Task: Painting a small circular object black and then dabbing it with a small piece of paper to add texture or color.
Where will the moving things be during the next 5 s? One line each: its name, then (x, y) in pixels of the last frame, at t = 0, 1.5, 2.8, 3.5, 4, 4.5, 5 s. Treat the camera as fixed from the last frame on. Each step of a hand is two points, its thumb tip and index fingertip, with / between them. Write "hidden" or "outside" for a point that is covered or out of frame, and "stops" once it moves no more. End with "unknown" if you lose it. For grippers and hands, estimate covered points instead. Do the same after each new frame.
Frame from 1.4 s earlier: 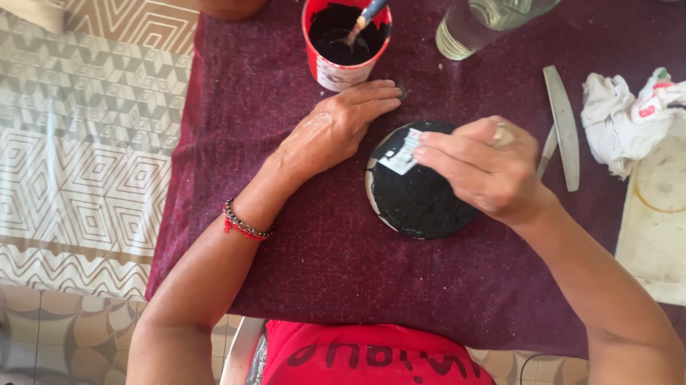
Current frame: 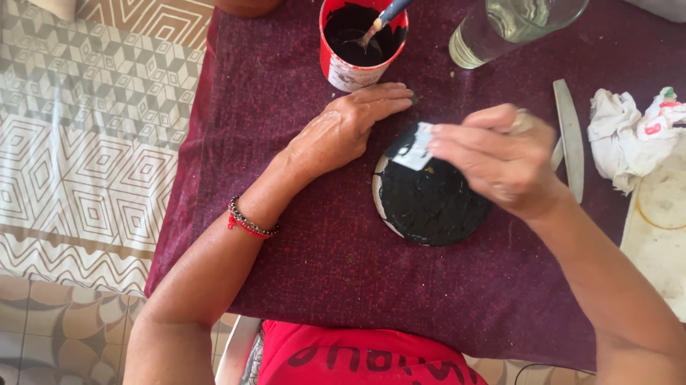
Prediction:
small white plastic card piece: (414, 147) (400, 188) (430, 267) (428, 233) (426, 232) (448, 241) (457, 233)
right hand: (443, 144)/(430, 143) (428, 190)/(416, 195) (434, 302)/(429, 289) (444, 236)/(441, 226) (442, 233)/(436, 223) (464, 239)/(456, 231) (475, 232)/(469, 223)

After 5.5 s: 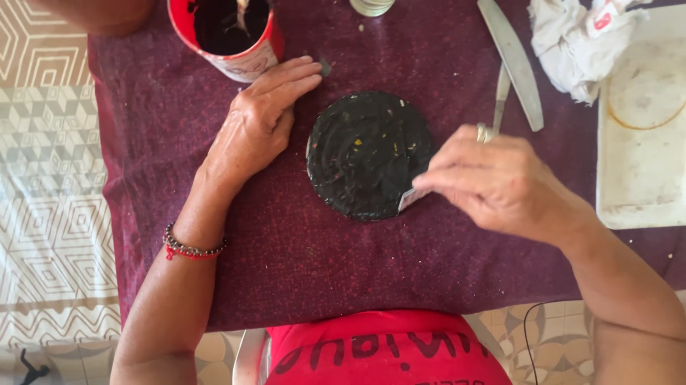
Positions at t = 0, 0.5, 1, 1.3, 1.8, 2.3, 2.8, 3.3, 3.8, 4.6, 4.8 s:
small white plastic card piece: (413, 197) (435, 189) (448, 185) (459, 140) (445, 171) (409, 212) (396, 125) (360, 184) (410, 191) (426, 217) (427, 224)
left hand: (281, 105)/(321, 76) (286, 98)/(324, 76) (289, 97)/(323, 80) (288, 97)/(324, 79) (294, 99)/(323, 83) (285, 100)/(322, 81) stops
right hand: (432, 178)/(417, 185) (441, 177)/(440, 173) (458, 173)/(453, 166) (486, 138)/(497, 109) (449, 184)/(467, 186) (396, 236)/(403, 267) (420, 123)/(417, 122) (379, 178)/(376, 189) (430, 193)/(422, 193) (429, 231)/(426, 229) (433, 252)/(436, 242)

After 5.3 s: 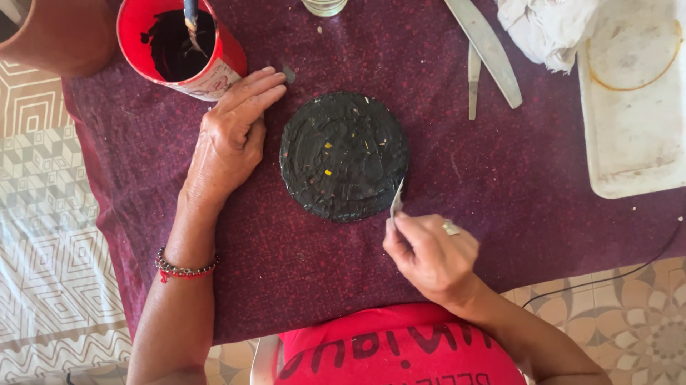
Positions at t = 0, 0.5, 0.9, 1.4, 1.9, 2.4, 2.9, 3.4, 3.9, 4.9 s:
small white plastic card piece: (398, 201) (411, 194) (405, 207) (424, 191) (434, 153) (426, 154) (330, 194) (319, 173) (339, 125) (315, 117)
right hand: (391, 221)/(398, 219) (415, 213)/(419, 218) (410, 228)/(412, 228) (443, 192)/(447, 197) (450, 167)/(453, 158) (442, 161)/(451, 147) (350, 194)/(343, 185) (340, 170)/(333, 163) (360, 117)/(358, 119) (331, 115)/(332, 104)

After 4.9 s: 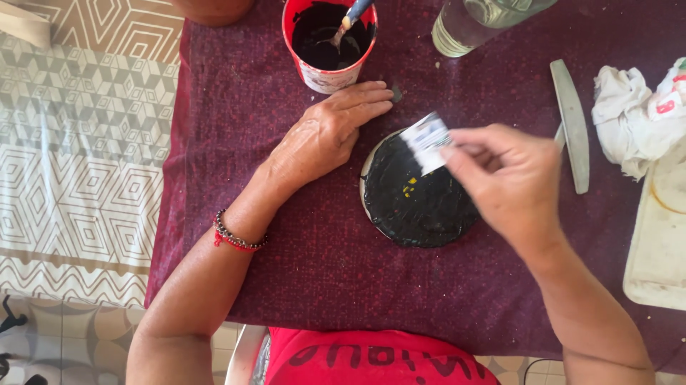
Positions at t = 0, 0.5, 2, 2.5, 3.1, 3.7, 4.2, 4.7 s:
small white plastic card piece: (426, 144) (496, 138) (493, 205) (484, 183) (451, 181) (481, 233) (467, 182) (490, 193)
right hand: (442, 148)/(447, 138) (521, 146)/(542, 109) (515, 212)/(508, 210) (508, 183)/(503, 180) (473, 188)/(462, 190) (498, 245)/(491, 239) (483, 189)/(477, 190) (502, 196)/(510, 191)

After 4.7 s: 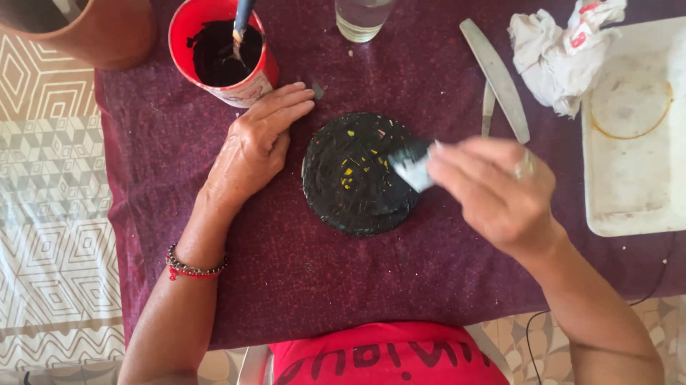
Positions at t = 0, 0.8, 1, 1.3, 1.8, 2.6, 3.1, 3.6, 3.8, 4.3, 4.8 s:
small white plastic card piece: (414, 167) (424, 203) (427, 214) (426, 217) (423, 213) (416, 215) (423, 223) (431, 209) (419, 218) (418, 233) (453, 201)
left hand: (279, 126)/(314, 103) (281, 123)/(315, 104) (288, 121)/(316, 105) (290, 121)/(318, 105) (291, 120)/(320, 106) (291, 120)/(320, 108) (291, 118)/(320, 106) (291, 119)/(320, 107) (292, 119)/(319, 108) (283, 123)/(319, 107) (285, 121)/(318, 106)
right hand: (426, 166)/(430, 160) (442, 209)/(435, 207) (455, 222)/(435, 218) (442, 227)/(430, 223) (432, 223)/(423, 216) (424, 229)/(416, 221) (437, 236)/(425, 231) (442, 230)/(436, 230) (423, 235)/(415, 232) (421, 251)/(420, 252) (473, 187)/(470, 191)

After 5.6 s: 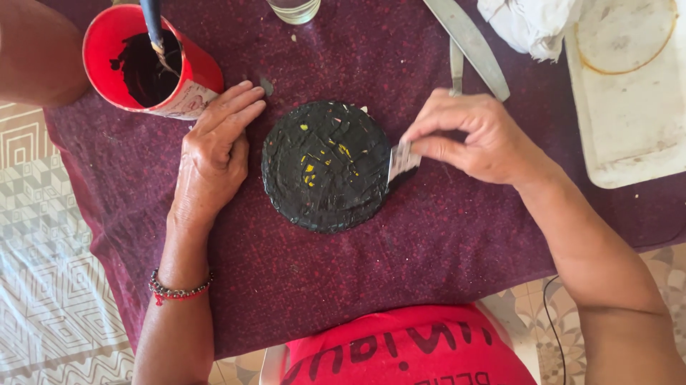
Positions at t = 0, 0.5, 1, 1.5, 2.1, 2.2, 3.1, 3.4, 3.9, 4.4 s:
small white plastic card piece: (403, 161) (404, 159) (411, 169) (405, 170) (409, 145) (416, 144) (408, 133) (366, 185) (391, 106) (378, 88)
right hand: (409, 150)/(403, 145) (408, 146)/(407, 140) (419, 157)/(416, 154) (411, 160)/(408, 153) (419, 133)/(416, 127) (429, 130)/(423, 121) (431, 117)/(441, 104) (378, 183)/(379, 162) (406, 94)/(414, 70) (393, 75)/(393, 57)

